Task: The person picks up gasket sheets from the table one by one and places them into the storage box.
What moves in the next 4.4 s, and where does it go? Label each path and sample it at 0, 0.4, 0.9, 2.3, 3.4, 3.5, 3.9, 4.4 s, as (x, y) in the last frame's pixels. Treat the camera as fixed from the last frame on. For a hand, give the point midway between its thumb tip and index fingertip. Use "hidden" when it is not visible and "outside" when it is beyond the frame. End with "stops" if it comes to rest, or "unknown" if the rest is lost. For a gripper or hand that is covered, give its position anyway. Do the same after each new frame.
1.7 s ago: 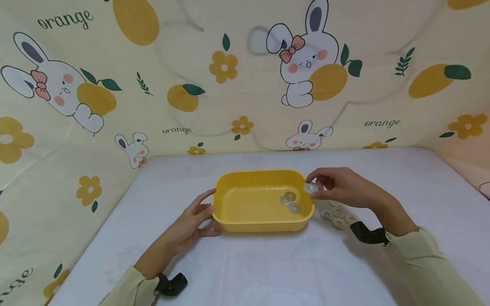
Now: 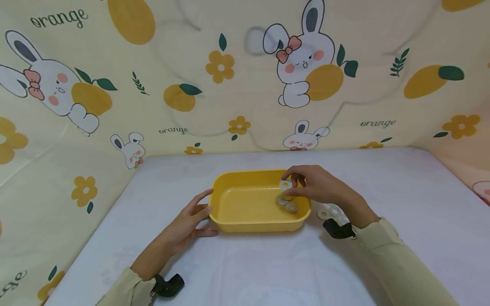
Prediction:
round metal gasket: (286, 184) (275, 197) stops
round metal gasket: hidden hidden hidden (348, 217) (352, 222) (352, 221) (356, 220) (358, 221)
right hand: (289, 189) (285, 185) (308, 195) (346, 219) (353, 222) (354, 222) (351, 223) (356, 223)

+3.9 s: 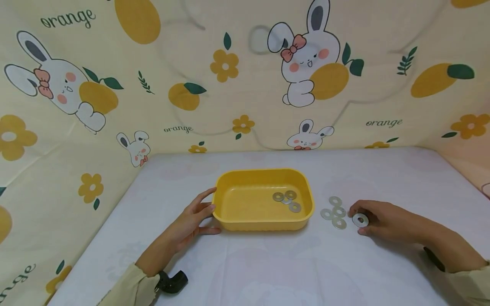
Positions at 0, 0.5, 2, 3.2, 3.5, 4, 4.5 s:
round metal gasket: (361, 220) (362, 221) (351, 203) (330, 201) (328, 199) (309, 189) (286, 178)
right hand: (356, 224) (361, 224) (351, 207) (331, 204) (328, 203) (310, 192) (286, 181)

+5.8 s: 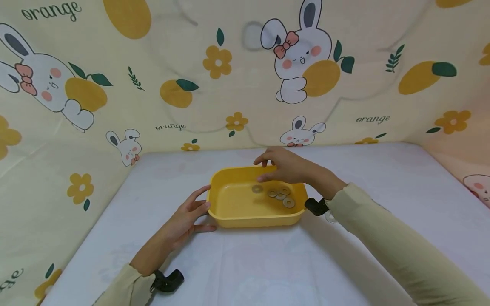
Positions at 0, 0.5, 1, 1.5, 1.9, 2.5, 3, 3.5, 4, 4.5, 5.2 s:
right hand: (260, 174) (287, 180) (320, 188) (327, 194) (329, 197) (323, 209) (323, 209) (323, 211) (322, 211) (318, 208) (317, 212)

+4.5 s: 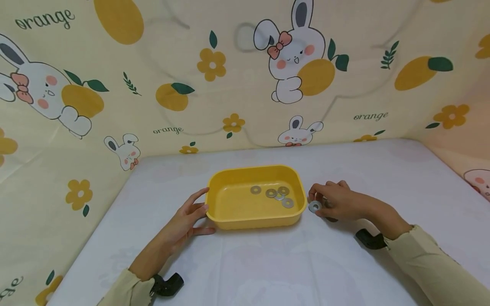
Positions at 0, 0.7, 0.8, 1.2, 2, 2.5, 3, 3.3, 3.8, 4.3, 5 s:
round metal gasket: (315, 207) (314, 212) (314, 212) (315, 210) (317, 208) (319, 198) (318, 195) (314, 192) (297, 189) (280, 189) (258, 175)
right hand: (317, 208) (316, 212) (316, 213) (316, 212) (317, 210) (319, 202) (320, 198) (316, 195) (299, 192) (283, 192) (260, 180)

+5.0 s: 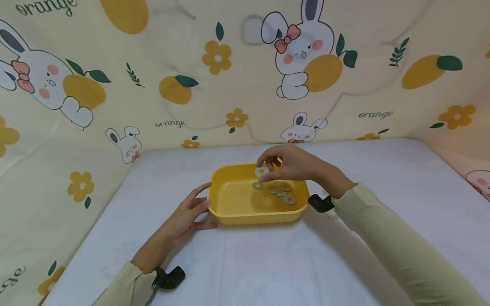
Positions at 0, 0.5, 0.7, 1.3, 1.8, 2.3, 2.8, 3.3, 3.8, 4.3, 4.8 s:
round metal gasket: (262, 172) (255, 174) (263, 201) stops
round metal gasket: hidden hidden hidden hidden (330, 192) (330, 192) (330, 192) (333, 192) (340, 193) stops
right hand: (264, 176) (257, 176) (258, 176) (276, 179) (316, 179) (336, 184) (332, 196) (335, 195) (342, 194) stops

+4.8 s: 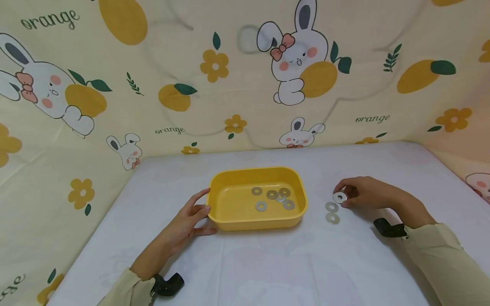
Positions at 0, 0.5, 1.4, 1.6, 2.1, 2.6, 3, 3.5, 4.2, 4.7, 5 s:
round metal gasket: (340, 197) (337, 195) (334, 187) (333, 184) (329, 180) (316, 181) (302, 184) (289, 190) (276, 206) stops
right hand: (341, 201) (339, 199) (337, 189) (337, 188) (332, 184) (318, 186) (303, 188) (293, 192) (281, 197) (292, 188) (303, 183)

